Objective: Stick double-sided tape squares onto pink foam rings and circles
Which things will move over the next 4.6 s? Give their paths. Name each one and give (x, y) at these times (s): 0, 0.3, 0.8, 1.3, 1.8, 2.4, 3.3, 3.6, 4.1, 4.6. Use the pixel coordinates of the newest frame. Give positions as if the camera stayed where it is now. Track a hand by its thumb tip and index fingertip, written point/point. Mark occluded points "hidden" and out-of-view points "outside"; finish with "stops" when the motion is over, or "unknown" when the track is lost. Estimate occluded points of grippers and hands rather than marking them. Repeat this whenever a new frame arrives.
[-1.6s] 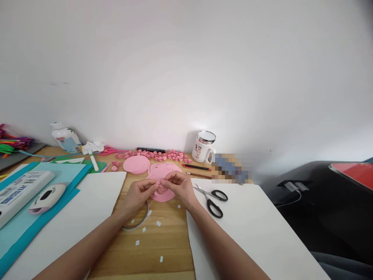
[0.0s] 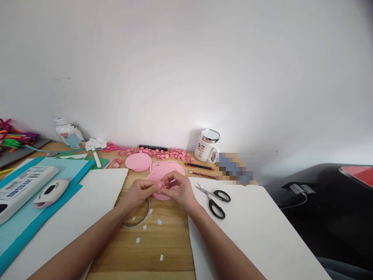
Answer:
small rolled pink flower: (161, 184) (156, 178) (156, 178) (160, 181) stops
left hand: (163, 185)/(166, 193) (156, 178)/(160, 184) (155, 177)/(159, 182) (159, 180)/(162, 177) (162, 185)/(165, 185) (161, 185)/(164, 181) (161, 184)/(165, 183) (160, 184)/(159, 181) stops
right hand: (158, 192)/(163, 184) (157, 193)/(161, 174) (160, 189)/(161, 180) (163, 181)/(166, 175) (164, 181)/(166, 175) (161, 185)/(161, 178) (162, 183)/(159, 182) stops

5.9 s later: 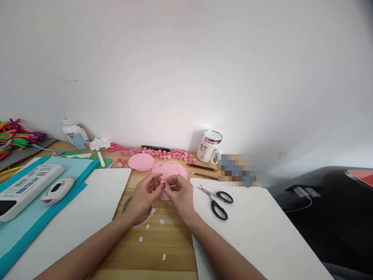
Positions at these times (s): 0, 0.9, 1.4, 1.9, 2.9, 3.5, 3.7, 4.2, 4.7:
small rolled pink flower: (163, 181) (162, 180) (153, 176) (153, 175) (151, 173) (150, 174) (150, 175) (150, 174) (155, 179)
roll of double-sided tape: (137, 211) (137, 211) (138, 212) (136, 205) (137, 203) (135, 205) (135, 204) (136, 203) (137, 210)
black-handled scissors: (216, 200) (216, 200) (216, 200) (216, 200) (210, 200) (158, 217) (156, 217) (155, 219) (175, 199)
left hand: (166, 184)/(165, 175) (161, 183)/(163, 178) (153, 178)/(156, 172) (155, 177)/(157, 172) (152, 177)/(154, 171) (153, 176)/(155, 170) (152, 176)/(154, 170) (152, 176)/(154, 170) (156, 181)/(160, 174)
right hand: (167, 184)/(166, 182) (165, 183)/(164, 181) (147, 221)/(146, 217) (146, 211)/(146, 193) (216, 204)/(209, 195) (165, 227)/(151, 205) (163, 224)/(148, 202) (157, 227)/(152, 225) (181, 205)/(168, 188)

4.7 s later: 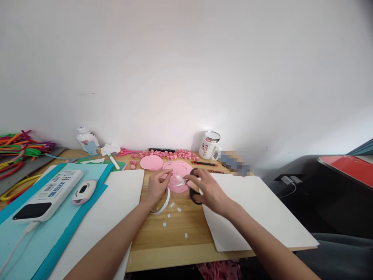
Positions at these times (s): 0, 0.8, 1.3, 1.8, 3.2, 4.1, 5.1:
black-handled scissors: (192, 185) (219, 196) (218, 192) stops
right hand: (195, 192)/(184, 179) (207, 189)/(205, 191) (207, 189)/(205, 193) (183, 172)/(183, 175) (176, 175)/(178, 171) (180, 174)/(181, 172) (179, 174)/(177, 178)

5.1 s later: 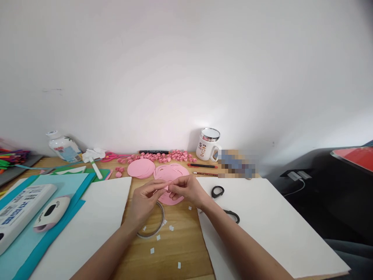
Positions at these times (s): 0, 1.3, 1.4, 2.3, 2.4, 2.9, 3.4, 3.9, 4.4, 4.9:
small rolled pink flower: (167, 187) (158, 179) (158, 179) (164, 183) (165, 184) (166, 184) (161, 184) (160, 187) (157, 185) (173, 159)
left hand: (167, 189)/(170, 184) (157, 181)/(156, 175) (157, 181)/(155, 175) (164, 184)/(164, 177) (164, 185)/(165, 177) (164, 187)/(165, 181) (163, 186)/(162, 181) (161, 187)/(161, 182) (160, 184)/(157, 177) (147, 176)/(147, 171)
right hand: (168, 188)/(168, 191) (168, 203)/(168, 199) (165, 209)/(165, 206) (170, 186)/(167, 187) (170, 186)/(167, 187) (169, 186)/(168, 182) (166, 191)/(161, 186) (164, 192)/(160, 187) (163, 188)/(157, 190) (175, 161)/(173, 162)

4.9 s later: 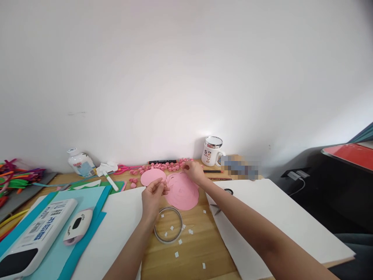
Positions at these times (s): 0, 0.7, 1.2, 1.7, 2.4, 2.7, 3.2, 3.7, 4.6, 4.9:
pink spiral-cut circle: (182, 191) (182, 191) (183, 190) (182, 189) (192, 181) (193, 168) (186, 191) (179, 186) (181, 207) (180, 203)
right hand: (185, 168)/(183, 169) (125, 279)/(114, 243) (192, 185)/(194, 182) (194, 184)/(193, 184) (203, 174)/(200, 174) (206, 165)/(203, 166) (193, 176)/(191, 177) (189, 186)/(186, 175) (186, 198)/(184, 188) (186, 194)/(185, 188)

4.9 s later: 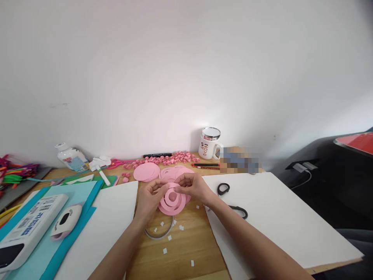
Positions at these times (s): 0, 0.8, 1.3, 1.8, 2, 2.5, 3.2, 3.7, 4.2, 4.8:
left hand: (171, 186)/(169, 183) (167, 183)/(168, 183) (170, 186)/(169, 187) (171, 187)/(168, 188) (172, 188)/(169, 189) (171, 186)/(171, 186) (170, 187)/(170, 187) (171, 187)/(172, 187) (170, 186)/(171, 187) (173, 188)/(175, 191)
right hand: (175, 191)/(175, 184) (176, 184)/(175, 183) (175, 191)/(170, 188) (175, 191)/(169, 188) (174, 192)/(171, 189) (176, 185)/(172, 185) (176, 186)/(171, 184) (176, 189)/(173, 179) (177, 186)/(174, 176) (174, 193)/(176, 181)

